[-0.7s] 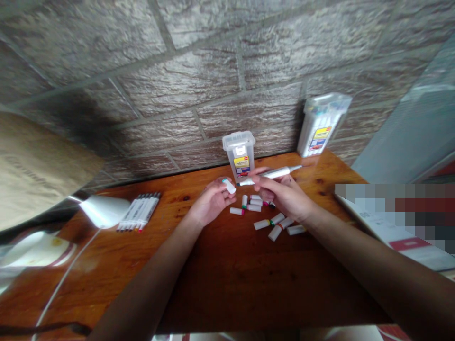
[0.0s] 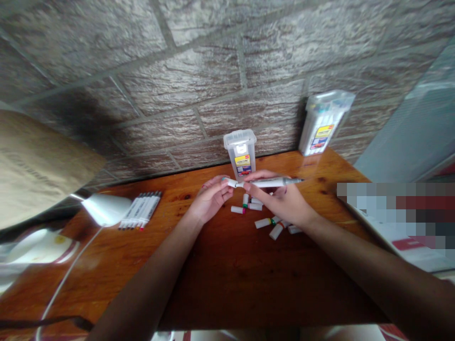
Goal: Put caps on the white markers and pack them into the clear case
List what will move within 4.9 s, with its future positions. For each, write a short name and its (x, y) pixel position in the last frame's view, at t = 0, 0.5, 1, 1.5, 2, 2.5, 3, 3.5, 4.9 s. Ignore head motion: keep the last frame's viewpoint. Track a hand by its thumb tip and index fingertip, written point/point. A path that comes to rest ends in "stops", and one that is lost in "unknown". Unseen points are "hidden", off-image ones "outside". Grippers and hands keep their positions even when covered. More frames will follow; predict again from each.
white dual-tip marker: (271, 182) (281, 173) (281, 176) (276, 171) (272, 174) (272, 175) (263, 178) (262, 194) (271, 176)
white cap with teal end: (230, 182) (225, 179) (230, 180) (226, 187) (222, 195) (227, 189) (229, 186) (237, 188) (236, 187)
left hand: (229, 182)/(227, 180) (223, 177)/(220, 177) (228, 183)/(224, 177) (234, 191)/(231, 182) (226, 186)/(234, 177) (234, 191)/(240, 186) (237, 184)/(234, 192) (242, 193)/(244, 191) (243, 194)/(241, 189)
right hand: (245, 186)/(243, 182) (254, 174)/(257, 176) (254, 174)/(255, 178) (259, 168)/(273, 190) (257, 170)/(271, 192) (255, 173)/(267, 190) (254, 170)/(260, 195) (247, 185)/(246, 192) (249, 181)/(246, 177)

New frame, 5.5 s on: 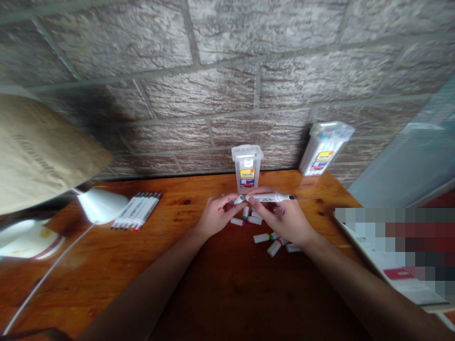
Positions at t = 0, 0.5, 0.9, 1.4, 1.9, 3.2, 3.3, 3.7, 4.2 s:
white dual-tip marker: (270, 197) (286, 186) (279, 192) (274, 194) (288, 181) (284, 183) (284, 183) (284, 184) (288, 181)
right hand: (252, 203)/(246, 198) (265, 188)/(261, 186) (258, 196)/(254, 194) (258, 196)/(253, 191) (266, 185)/(264, 189) (274, 179)/(270, 189) (274, 179)/(270, 188) (274, 181)/(267, 191) (277, 177)/(271, 185)

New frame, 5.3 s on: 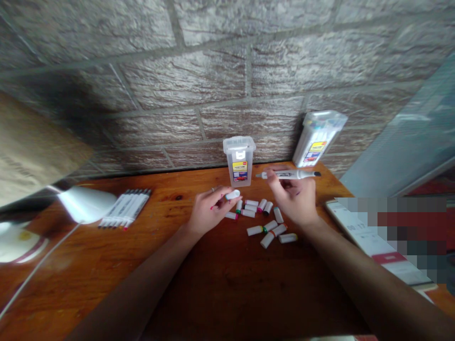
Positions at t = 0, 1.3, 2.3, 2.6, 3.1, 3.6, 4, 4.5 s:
white dual-tip marker: (289, 174) (278, 173) (266, 185) (268, 183) (284, 179) (285, 170) (289, 170) (279, 174)
left hand: (239, 201)/(235, 194) (238, 201)/(233, 196) (242, 204)/(237, 196) (242, 205)/(237, 196) (240, 205)/(236, 197) (241, 203)/(237, 195) (237, 196)/(236, 185) (237, 198)/(237, 187)
right hand: (266, 176)/(262, 178) (268, 165)/(270, 187) (250, 191)/(262, 203) (252, 187)/(261, 198) (262, 172)/(266, 175) (273, 163)/(269, 174) (272, 165)/(270, 166) (262, 172)/(261, 185)

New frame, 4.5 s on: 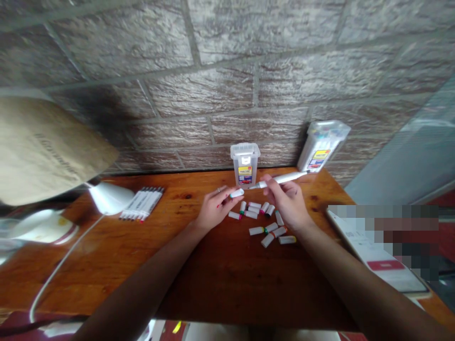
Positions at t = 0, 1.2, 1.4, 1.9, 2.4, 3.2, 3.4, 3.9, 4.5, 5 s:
white dual-tip marker: (279, 180) (265, 191) (266, 193) (269, 188) (272, 190) (282, 166) (260, 170) (258, 178) (256, 186) (249, 187)
white cap with teal end: (237, 193) (240, 197) (239, 199) (244, 196) (246, 197) (270, 187) hidden hidden hidden hidden
left hand: (241, 200)/(242, 190) (242, 202)/(244, 193) (242, 203)/(245, 197) (243, 203)/(244, 196) (244, 204)/(243, 202) (229, 188)/(228, 187) (226, 191)/(221, 179) (227, 192)/(223, 183) stops
right hand: (264, 178)/(263, 189) (249, 189)/(247, 195) (245, 196)/(243, 194) (248, 193)/(246, 193) (245, 201)/(245, 185) (271, 173)/(270, 173) (256, 186)/(255, 180) (258, 182)/(251, 184) (258, 182)/(249, 190) (251, 187)/(247, 200)

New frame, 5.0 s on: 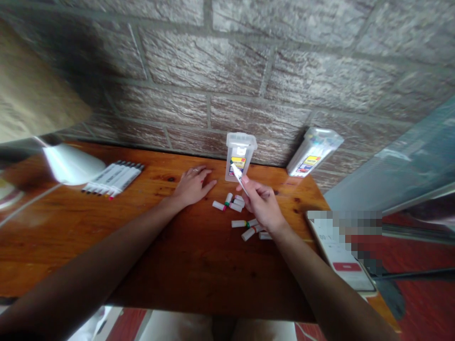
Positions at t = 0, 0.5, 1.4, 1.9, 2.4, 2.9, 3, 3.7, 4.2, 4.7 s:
white dual-tip marker: (240, 180) (225, 185) (222, 191) stops
white cap with yellow end: (266, 236) (266, 236) (266, 236) (266, 236) (266, 236) (266, 236) (266, 236) (258, 234) (251, 224) hidden
right hand: (243, 180)/(236, 193) (232, 194)/(227, 198) (258, 210)/(257, 201) (257, 206)/(256, 199) (257, 199)/(256, 193) (259, 200)/(255, 197) (261, 201)/(254, 198) (260, 241)/(255, 225) (249, 228)/(254, 216) (245, 217)/(253, 211)

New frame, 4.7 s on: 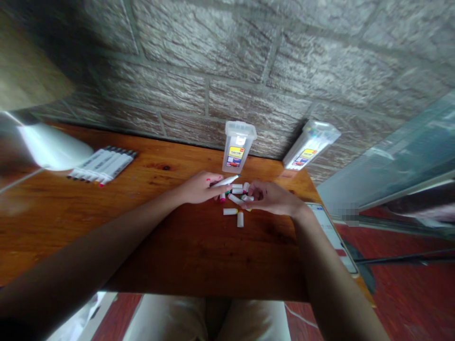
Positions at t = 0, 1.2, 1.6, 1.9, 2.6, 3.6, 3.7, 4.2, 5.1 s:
white cap with orange end: (240, 219) (240, 219) (241, 218) (239, 214) hidden (239, 203) stops
white cap with dark end: (251, 196) (251, 196) (251, 196) (251, 196) (251, 196) (252, 185) (252, 184) (252, 187) (248, 174)
right hand: (243, 206)/(251, 200) (244, 192)/(247, 194) (241, 231)/(228, 212) (236, 225)/(228, 215) (229, 215)/(226, 212) (248, 184)/(245, 184) (254, 181)/(250, 177) (250, 170)/(253, 171) (249, 170)/(251, 173)

